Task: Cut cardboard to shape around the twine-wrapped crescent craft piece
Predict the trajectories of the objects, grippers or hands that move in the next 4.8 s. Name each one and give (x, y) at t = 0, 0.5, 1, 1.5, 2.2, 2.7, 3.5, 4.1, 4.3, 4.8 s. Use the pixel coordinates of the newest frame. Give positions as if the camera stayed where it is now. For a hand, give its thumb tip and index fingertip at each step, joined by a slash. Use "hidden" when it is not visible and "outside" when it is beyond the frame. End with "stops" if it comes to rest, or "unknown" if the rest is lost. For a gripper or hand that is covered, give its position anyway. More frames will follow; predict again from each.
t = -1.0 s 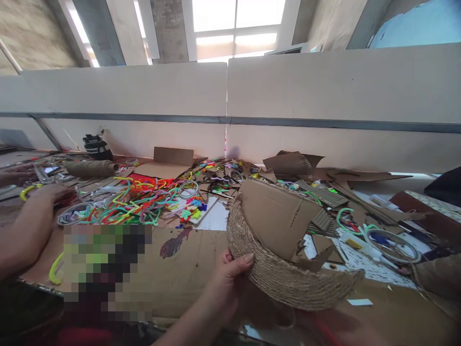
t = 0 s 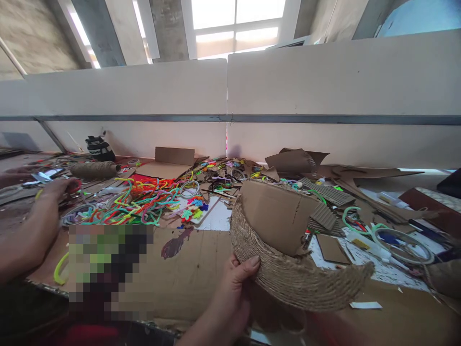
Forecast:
twine-wrapped crescent: (282, 279) (282, 278) (257, 247) (257, 244) (270, 245) (272, 248) (267, 235) (236, 228) (239, 226) (241, 229)
red and yellow scissors: hidden hidden (287, 296) (306, 284) (296, 275) (296, 275) (296, 275) (296, 275) (296, 275) (303, 282)
brown cardboard piece: (277, 217) (271, 218) (247, 198) (247, 196) (260, 197) (262, 198) (274, 195) (230, 187) (229, 186) (233, 187)
left hand: (263, 261)/(261, 251) (261, 262)/(258, 251) (241, 240)/(236, 234) (241, 237)/(233, 231) (261, 241)/(253, 229) (238, 229)/(237, 221) (256, 232)/(255, 226) (214, 217)/(210, 209) (213, 217)/(208, 212) (217, 218)/(210, 213)

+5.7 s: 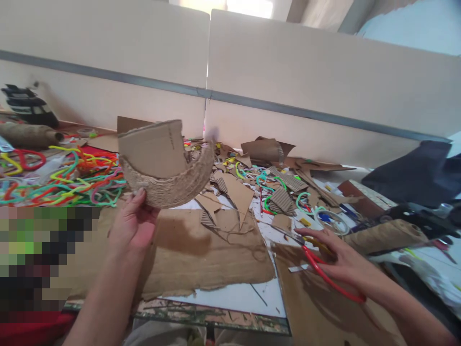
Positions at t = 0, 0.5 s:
twine-wrapped crescent: (169, 191) (184, 197)
red and yellow scissors: (306, 246) (325, 244)
brown cardboard piece: (155, 151) (169, 153)
right hand: (307, 260)/(295, 233) (327, 252)/(310, 236)

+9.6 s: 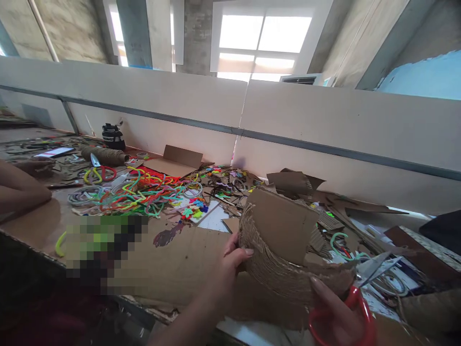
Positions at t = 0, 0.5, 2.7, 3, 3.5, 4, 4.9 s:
twine-wrapped crescent: (282, 277) (283, 276) (204, 263) (200, 265) (198, 267) (203, 268) (211, 261)
red and yellow scissors: (356, 288) hidden hidden (304, 301) (308, 317) (303, 316) (298, 277)
brown cardboard piece: (282, 226) (287, 224) (241, 312) (240, 314) (239, 318) (242, 321) (253, 326)
left hand: (250, 253)/(254, 231) (252, 236)/(263, 235) (239, 252)/(240, 252) (237, 253)/(240, 252) (238, 256)/(238, 255) (241, 257)/(240, 257) (239, 235)/(238, 236)

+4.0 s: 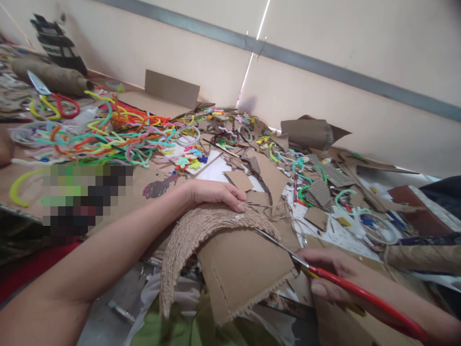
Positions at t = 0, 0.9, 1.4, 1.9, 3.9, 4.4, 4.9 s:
twine-wrapped crescent: (200, 224) (210, 217) (224, 201) (237, 180) (299, 168) (300, 166) (301, 165)
red and yellow scissors: (306, 266) (296, 227) (293, 222) stops
brown cardboard piece: (241, 267) (253, 272) (236, 265) hidden (295, 197) stops
plain cardboard crescent: hidden hidden hidden hidden (249, 179) (229, 187) (223, 195)
left hand: (246, 213)/(245, 213) (245, 190)/(243, 190) (229, 144)/(225, 142) (224, 142)/(220, 143) (234, 161)/(233, 149) (230, 157)/(226, 145) (230, 159)/(231, 143)
right hand: (309, 287)/(299, 287) (310, 244)/(293, 218) (265, 272)/(250, 236) unknown

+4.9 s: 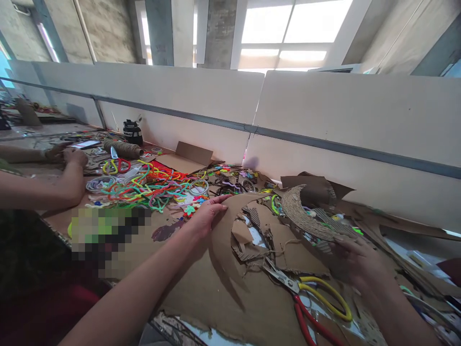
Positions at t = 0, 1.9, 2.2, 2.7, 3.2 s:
twine-wrapped crescent: (304, 220) (301, 193) (297, 190) (364, 178) (295, 206)
plain cardboard crescent: (222, 245) hidden (225, 220) (225, 220) (236, 234)
right hand: (334, 238)/(343, 234) (334, 220)/(340, 215) (334, 219)/(338, 213) (402, 224)/(420, 218) (335, 229)/(339, 223)

